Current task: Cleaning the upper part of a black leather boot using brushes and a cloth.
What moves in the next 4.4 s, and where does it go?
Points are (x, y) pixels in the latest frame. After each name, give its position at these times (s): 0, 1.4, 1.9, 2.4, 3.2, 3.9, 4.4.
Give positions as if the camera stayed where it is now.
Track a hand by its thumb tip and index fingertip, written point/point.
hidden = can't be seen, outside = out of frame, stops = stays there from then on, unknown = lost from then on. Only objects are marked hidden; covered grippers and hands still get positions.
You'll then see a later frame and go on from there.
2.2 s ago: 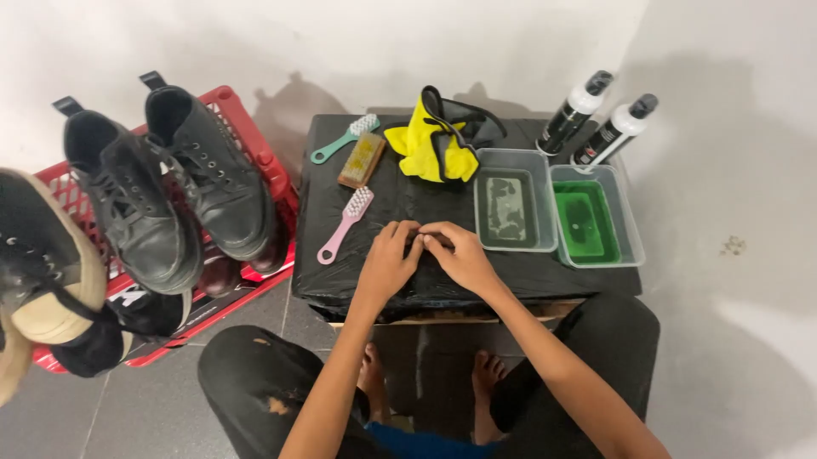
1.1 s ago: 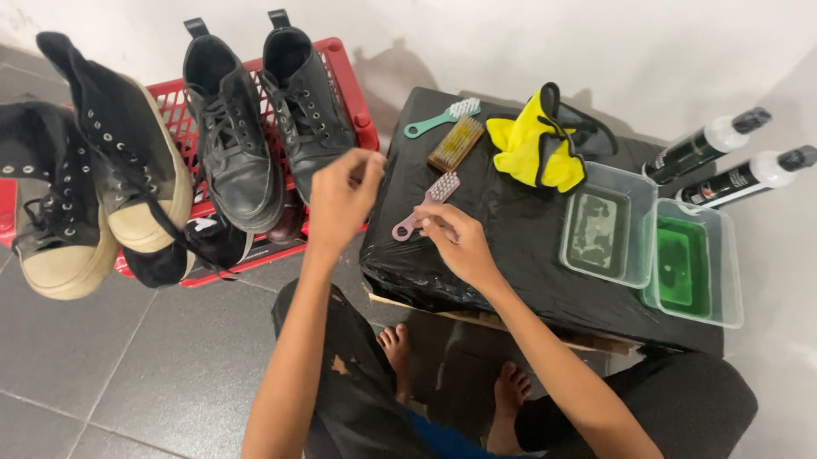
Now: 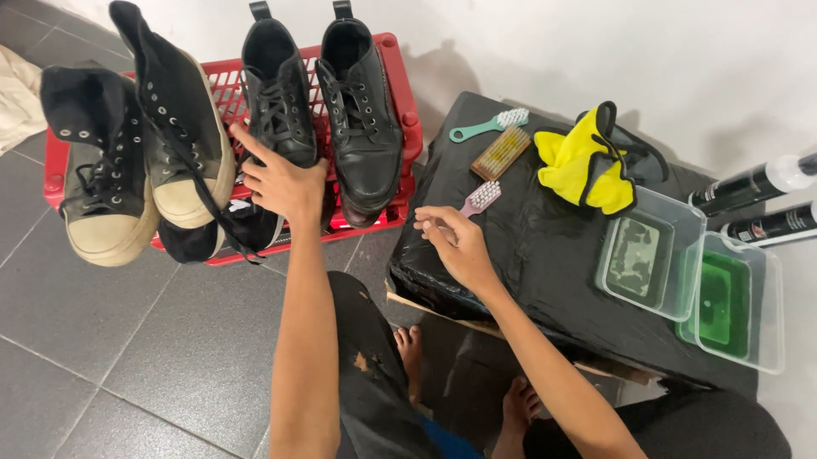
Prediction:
black leather boot: (281, 108) (544, 179) (560, 206) stops
yellow and grey cloth: (595, 162) (595, 162) (595, 162) (595, 162) (619, 151) (608, 143) (606, 145)
left hand: (324, 169)/(235, 132) (525, 260)/(507, 221) (544, 281)/(528, 247) (550, 273)/(529, 240) (551, 272)/(532, 238) (552, 281)/(528, 233) (569, 250)/(537, 189)
right hand: (426, 222)/(414, 211) (584, 233)/(591, 198) (563, 245)/(579, 210) (606, 212)/(585, 200) (596, 178)/(591, 163) (583, 186)/(598, 138) (598, 176)/(600, 142)

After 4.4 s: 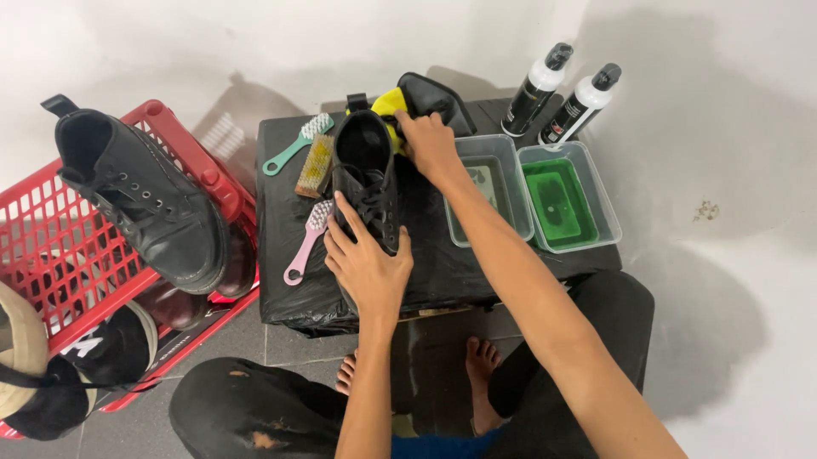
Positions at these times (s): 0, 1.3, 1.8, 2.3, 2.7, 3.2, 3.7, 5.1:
black leather boot: (365, 198) (363, 202) (371, 215) stops
wooden block brush: (315, 166) (315, 166) (315, 166) (315, 166) (311, 163) (309, 161) (322, 142) (564, 171)
left hand: (402, 233)/(335, 197) (407, 226)/(336, 199) (382, 221)/(337, 210) (314, 219)/(307, 214) (317, 190)/(281, 174) (320, 182)/(292, 173) (336, 169)/(295, 163) (400, 206)/(370, 182)
right hand: (415, 144)/(399, 114) (399, 154)/(400, 115) (407, 154)/(401, 119) (434, 204)/(422, 192) (439, 203)/(429, 195) (443, 201)/(432, 198) (448, 202)/(438, 180) (551, 166)/(575, 142)

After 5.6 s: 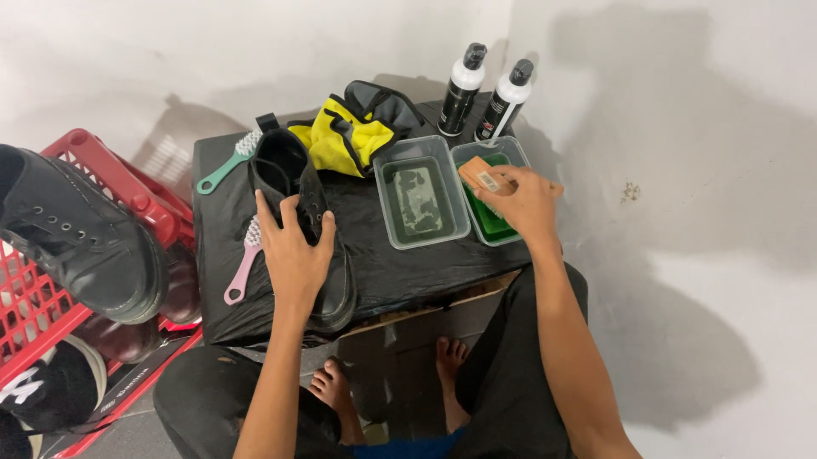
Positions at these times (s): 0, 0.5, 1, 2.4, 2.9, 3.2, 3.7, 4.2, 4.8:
black leather boot: (304, 219) (303, 219) (296, 222) (275, 236) stops
left hand: (328, 213)/(299, 197) (326, 214)/(299, 196) (299, 210)/(267, 197) (269, 211)/(211, 194) (276, 212)/(215, 189) (277, 213)/(216, 189) (279, 213)/(215, 188) (290, 219)/(217, 183) (290, 222)/(218, 185)
right hand: (474, 189)/(485, 171) (470, 199)/(486, 178) (466, 188)/(489, 173) (470, 194)/(488, 177) (470, 185)/(492, 164) (475, 187)/(492, 152) (478, 179)/(494, 155) (467, 182)/(478, 157) (463, 193)/(484, 155)

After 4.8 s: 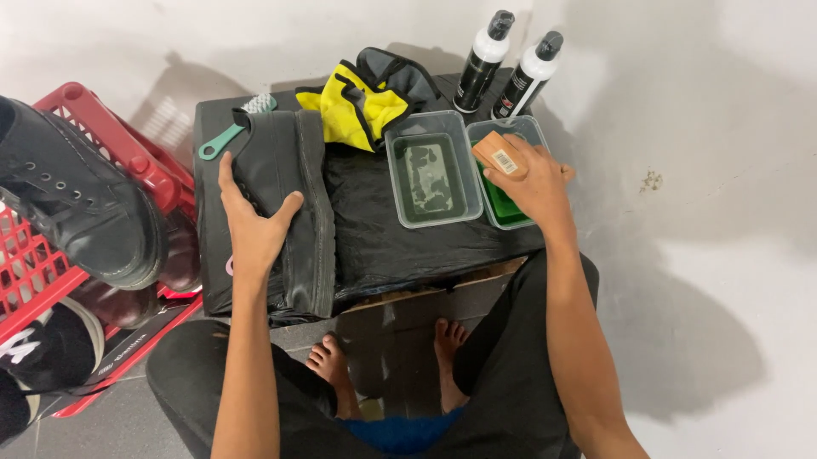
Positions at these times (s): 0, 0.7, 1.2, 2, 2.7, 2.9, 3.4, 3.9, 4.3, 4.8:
wooden block brush: (502, 158) (504, 158) (507, 148) (507, 153) (508, 157) (506, 158) (512, 154) (527, 145) (388, 164) (313, 159)
left hand: (298, 194)/(222, 150) (296, 193)/(222, 151) (289, 195)/(216, 161) stops
right hand: (479, 173)/(503, 134) (478, 174)/(506, 133) (486, 157)/(508, 133) (490, 156)/(503, 130) (488, 165)/(503, 133) (488, 167)/(503, 135) (491, 162)/(508, 133) (546, 118)/(535, 126) (384, 169)/(374, 139) (302, 179)/(316, 160)

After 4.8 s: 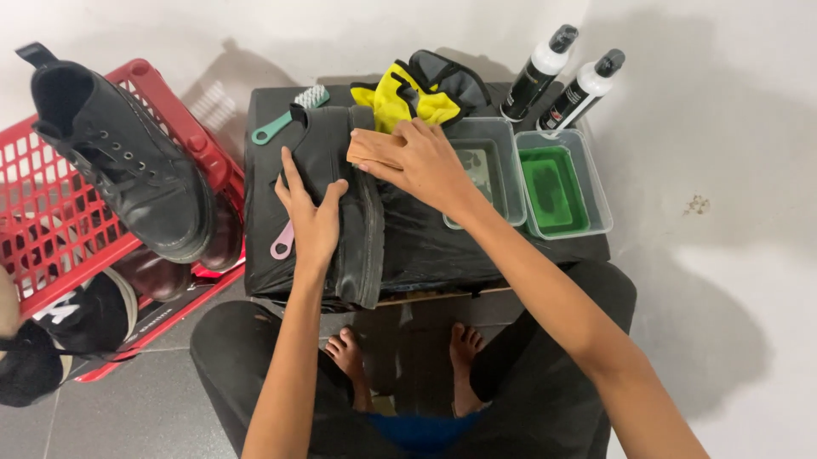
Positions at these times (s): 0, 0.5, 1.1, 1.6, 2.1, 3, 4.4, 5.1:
wooden block brush: (373, 152) (385, 201) (374, 174) (378, 177) (370, 168) (367, 139) (371, 190) (362, 157)
right hand: (362, 170)/(374, 153) (363, 162)/(386, 139) (365, 195)/(392, 181) (372, 196)/(366, 169) (356, 188)/(355, 163) (355, 138)/(370, 128) (368, 211)/(350, 169) (352, 163)/(336, 127)

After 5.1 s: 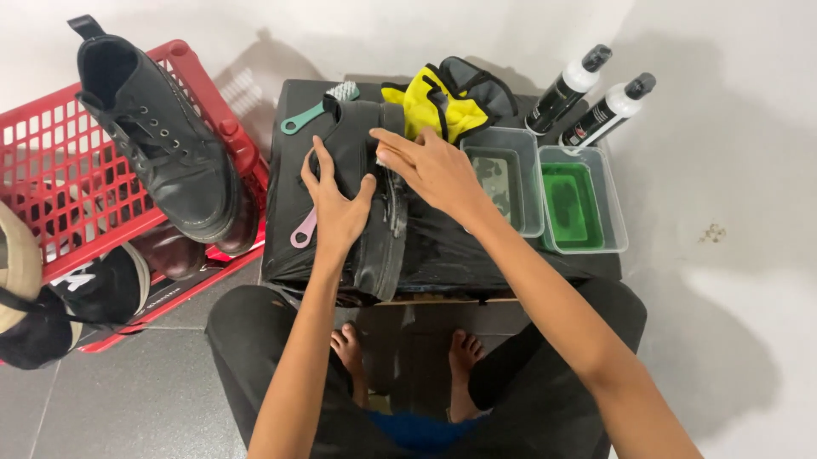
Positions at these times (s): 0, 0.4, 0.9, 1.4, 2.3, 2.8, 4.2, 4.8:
wooden block brush: (393, 156) (392, 179) (399, 214) (393, 147) (397, 172) (398, 172) (402, 222) (393, 135)
right hand: (384, 160)/(372, 124) (380, 182)/(365, 158) (388, 225)/(372, 197) (379, 150)/(375, 125) (384, 175)/(378, 156) (385, 177)/(373, 157) (392, 234)/(378, 217) (372, 143)/(376, 121)

